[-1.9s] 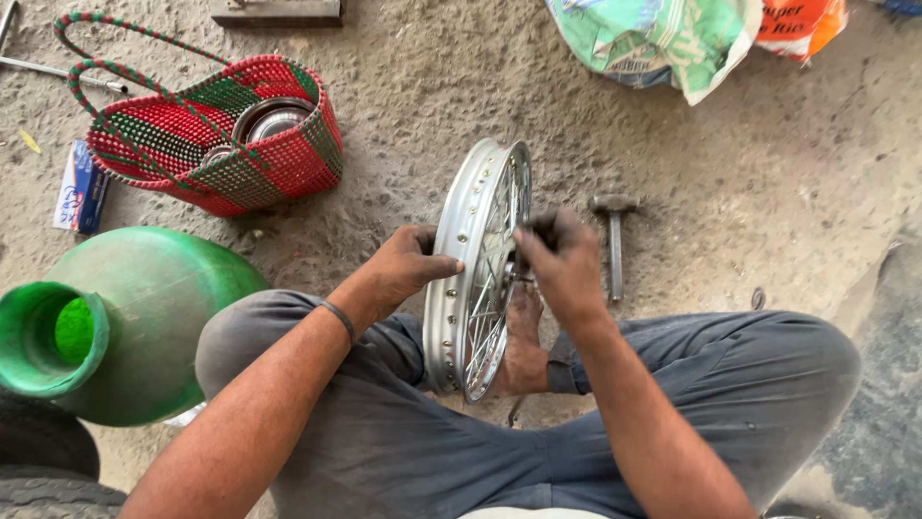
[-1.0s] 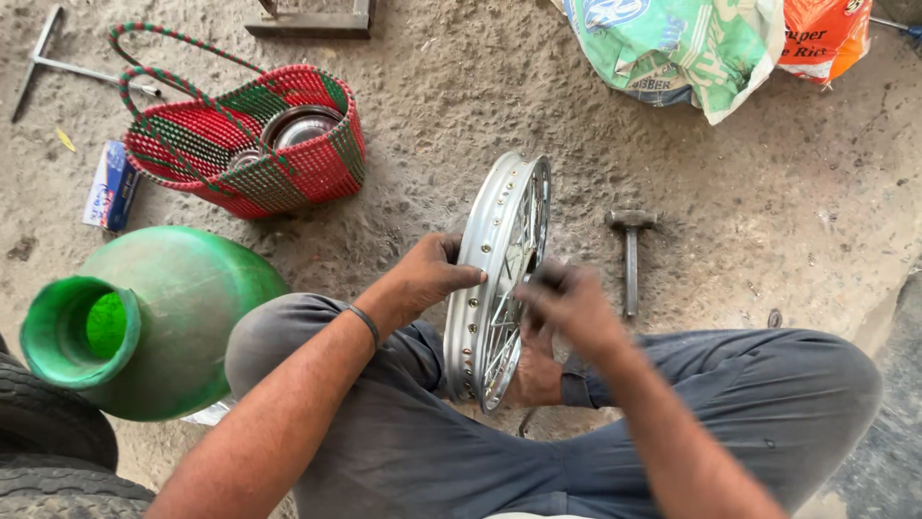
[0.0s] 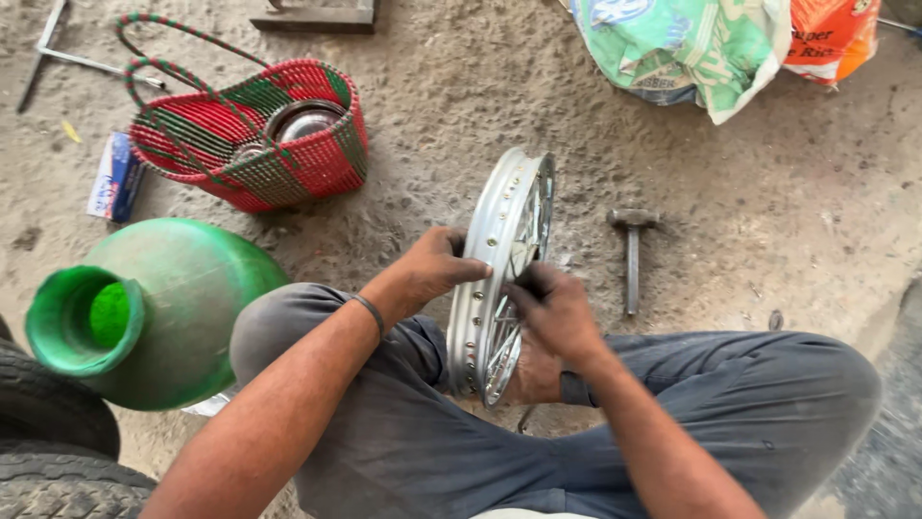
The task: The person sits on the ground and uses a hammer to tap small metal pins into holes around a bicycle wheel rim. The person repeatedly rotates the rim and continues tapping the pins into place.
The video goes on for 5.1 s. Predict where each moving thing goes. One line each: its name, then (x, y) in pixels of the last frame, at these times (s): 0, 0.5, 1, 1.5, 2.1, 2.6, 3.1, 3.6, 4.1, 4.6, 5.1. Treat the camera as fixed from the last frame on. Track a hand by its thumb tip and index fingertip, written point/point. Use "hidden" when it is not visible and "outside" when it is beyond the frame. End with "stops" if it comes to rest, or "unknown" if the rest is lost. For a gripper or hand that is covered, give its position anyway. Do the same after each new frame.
small steel spanner: (543, 248) (544, 249) (544, 250) (547, 273) (541, 276) (549, 273) (557, 270) (547, 274) (548, 276) (552, 219) (527, 296)
left hand: (487, 271)/(493, 257) (489, 274)/(496, 261) (500, 274)/(509, 255) (500, 268)/(507, 257) (498, 271)/(506, 256) (495, 270)/(504, 259) (503, 268)/(507, 253) (508, 261)/(513, 251) (506, 262)/(509, 248) stops
right hand: (505, 292)/(510, 291) (511, 297)/(519, 303) (548, 235)/(555, 230) (538, 275)/(544, 275) (532, 274)/(539, 278) (508, 297)/(510, 294) (543, 266)/(545, 265) (551, 270)/(552, 270) (543, 273)/(548, 273) (550, 213)/(551, 204) (531, 308)/(532, 316)

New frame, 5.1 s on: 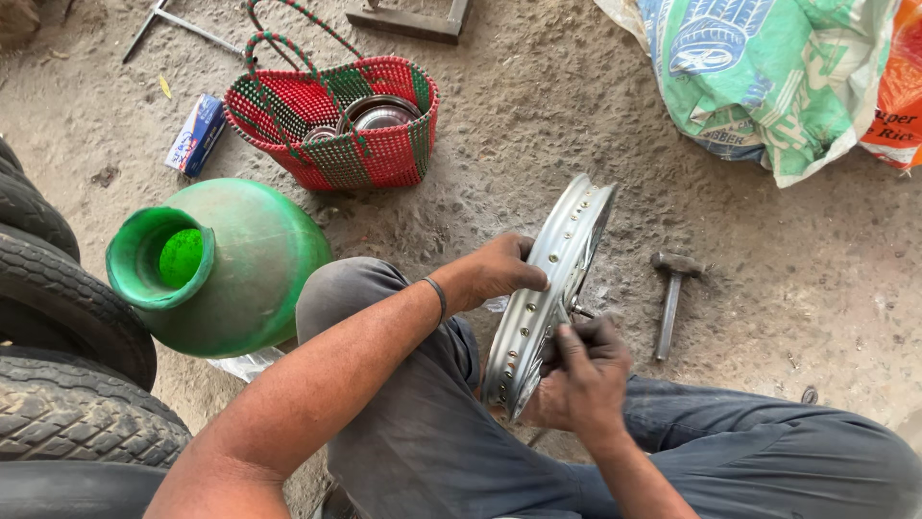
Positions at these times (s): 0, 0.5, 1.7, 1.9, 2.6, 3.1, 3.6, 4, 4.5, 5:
small steel spanner: (563, 319) (577, 311) (608, 260) (585, 314) (593, 305) (611, 281) (608, 282) (605, 283) (590, 315) (604, 297)
left hand: (542, 285)/(547, 274) (545, 285)/(549, 275) (552, 283)/(559, 274) (553, 286)/(559, 274) (559, 290)/(564, 278) (561, 292)/(568, 280) (547, 293)/(552, 276) (553, 292)/(561, 279) (554, 298)/(556, 286) (565, 295)/(567, 283)
right hand: (564, 331)/(564, 339) (576, 321)/(579, 331) (606, 259)/(606, 259) (577, 321)/(583, 329) (595, 302)/(609, 317) (609, 284)/(612, 277) (551, 333)/(558, 337) (599, 283)/(604, 282) (605, 324)/(611, 336) (561, 339)/(556, 338)

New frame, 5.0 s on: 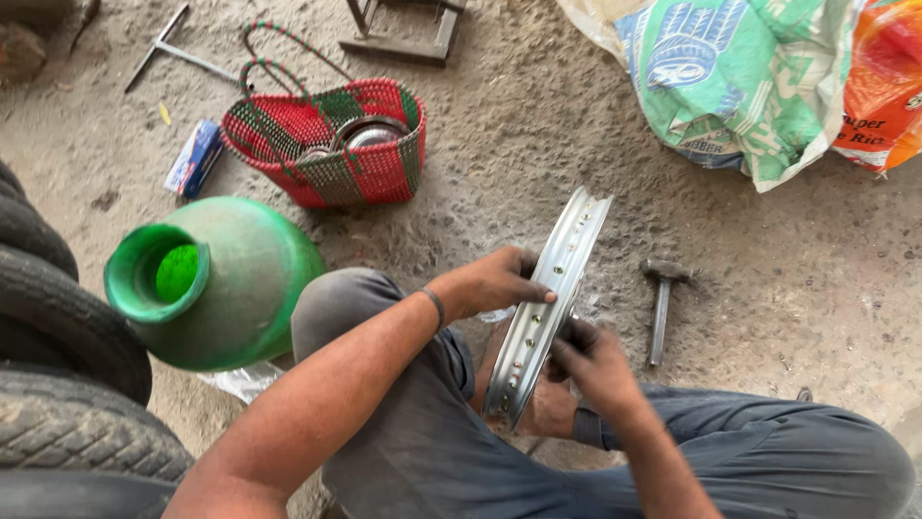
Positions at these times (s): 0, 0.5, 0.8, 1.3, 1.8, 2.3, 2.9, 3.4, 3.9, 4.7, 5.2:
small steel spanner: (590, 299) (603, 278) (585, 306) (587, 307) (588, 309) (584, 304) (569, 338) (590, 272) hidden hidden (573, 328)
right hand: (551, 343)/(546, 342) (594, 279)/(602, 288) (590, 315)/(611, 339) (538, 355)/(533, 353) (605, 312)/(605, 335) (580, 301)/(606, 324) (566, 331)/(552, 355) (600, 228)/(604, 257) (598, 277)/(608, 312) (544, 331)/(540, 343) (567, 334)/(581, 363)

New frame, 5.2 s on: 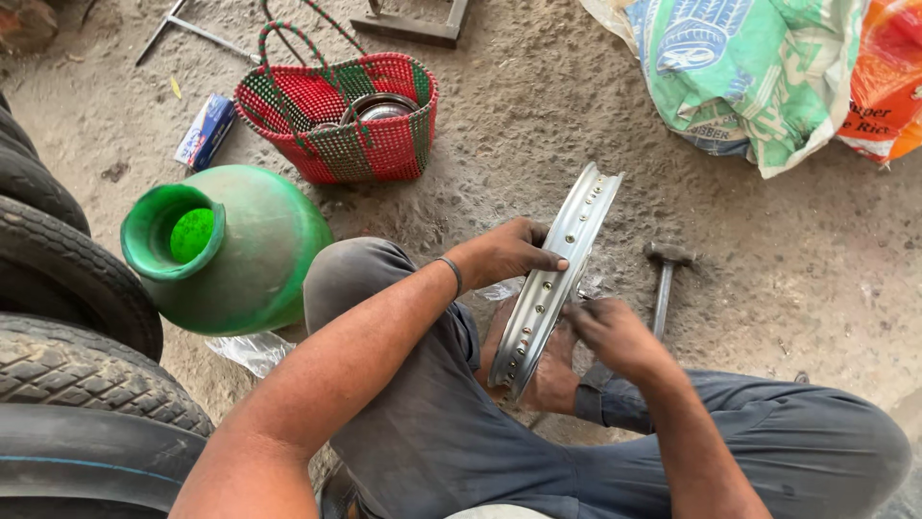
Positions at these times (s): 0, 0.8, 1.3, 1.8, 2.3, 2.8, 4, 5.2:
silver spoked wheel rim: (555, 281) (555, 275) (556, 275) (554, 275) (555, 273) (553, 273) (576, 282) (569, 288)
small steel spanner: (576, 300) (587, 280) (587, 272) (598, 257) (613, 239) (588, 285) (621, 281) (629, 235)
left hand: (565, 266)/(566, 261) (567, 265)/(564, 258) (567, 268)/(569, 257) (566, 263)/(568, 255) (566, 265)/(569, 259) (563, 265)/(564, 257) (595, 273)/(585, 283) (596, 259)/(577, 273)
right hand: (570, 305)/(582, 334) (602, 276)/(589, 283) (585, 277)/(581, 274) (599, 253)/(614, 240) (604, 245)/(615, 231) (601, 287)/(595, 286) (623, 282)/(624, 282) (627, 233)/(619, 225)

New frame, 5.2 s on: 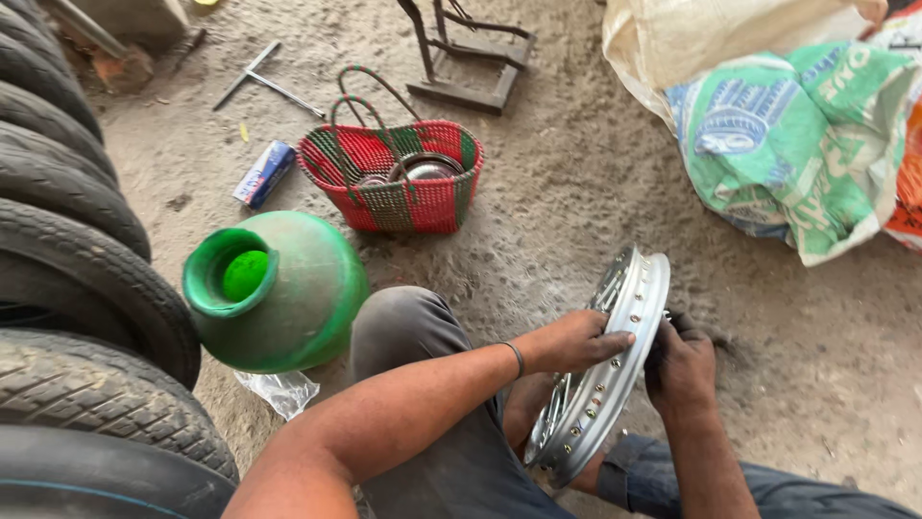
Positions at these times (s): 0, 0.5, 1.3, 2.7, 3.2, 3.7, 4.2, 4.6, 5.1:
small steel spanner: (666, 317) hidden hidden hidden (644, 395) (648, 390) (653, 384) (680, 346) (700, 349)
left hand: (631, 340)/(608, 350) (632, 333)/(600, 344) (637, 335)/(609, 351) (644, 333)/(624, 343) (644, 330)/(621, 342) (644, 328)/(623, 346) (643, 324)/(611, 343) (643, 327)/(614, 346) (641, 319)/(616, 342)
right hand: (664, 315)/(656, 305) (637, 374)/(637, 374) (663, 362)/(660, 359) (681, 339)/(673, 329) (646, 395)/(639, 384) (674, 308)/(665, 308) (660, 380)/(668, 387) (674, 342)/(669, 340) (702, 356)/(674, 374)

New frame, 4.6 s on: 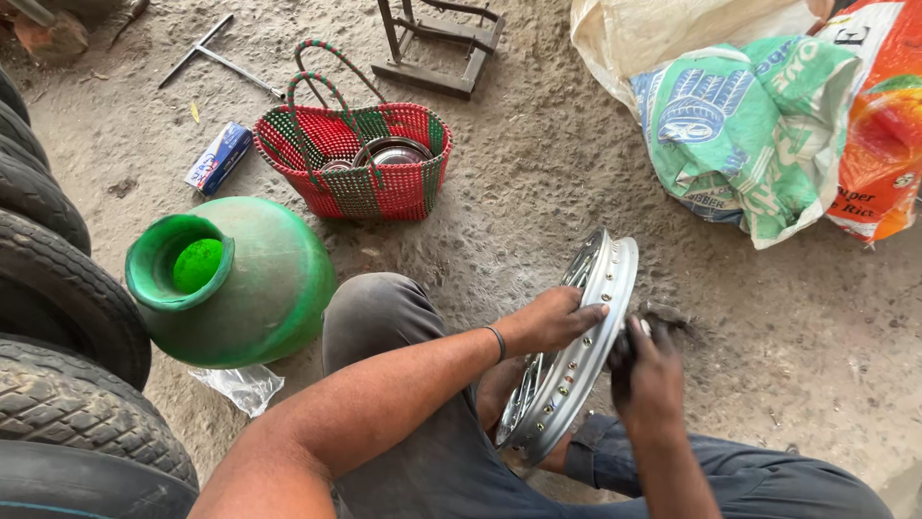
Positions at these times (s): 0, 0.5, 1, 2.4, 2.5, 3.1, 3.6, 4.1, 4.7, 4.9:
silver spoked wheel rim: (571, 349) (569, 342) (550, 315) (560, 280) (556, 291) (542, 327) (566, 357) (570, 351) stops
small steel spanner: (643, 327) (660, 330) (674, 258) (702, 250) (708, 256) (557, 348) (615, 332) (616, 366) (611, 392) (628, 355)
left hand: (607, 310)/(580, 329) (605, 302)/(582, 325) (566, 294)/(558, 307) (555, 290)/(546, 304) (551, 291)/(540, 305) (537, 321)/(527, 320) (583, 348)/(585, 349) (590, 338)/(574, 346) (602, 338)/(586, 353) (603, 338)/(589, 355)
right hand: (637, 323)/(632, 322) (662, 336)/(636, 353) (662, 338)/(662, 356) (717, 224)/(729, 228) (721, 226)/(731, 230) (566, 355)/(561, 348) (633, 312)/(619, 325) (634, 365)/(635, 400) (615, 396)/(610, 378) (642, 345)/(625, 340)

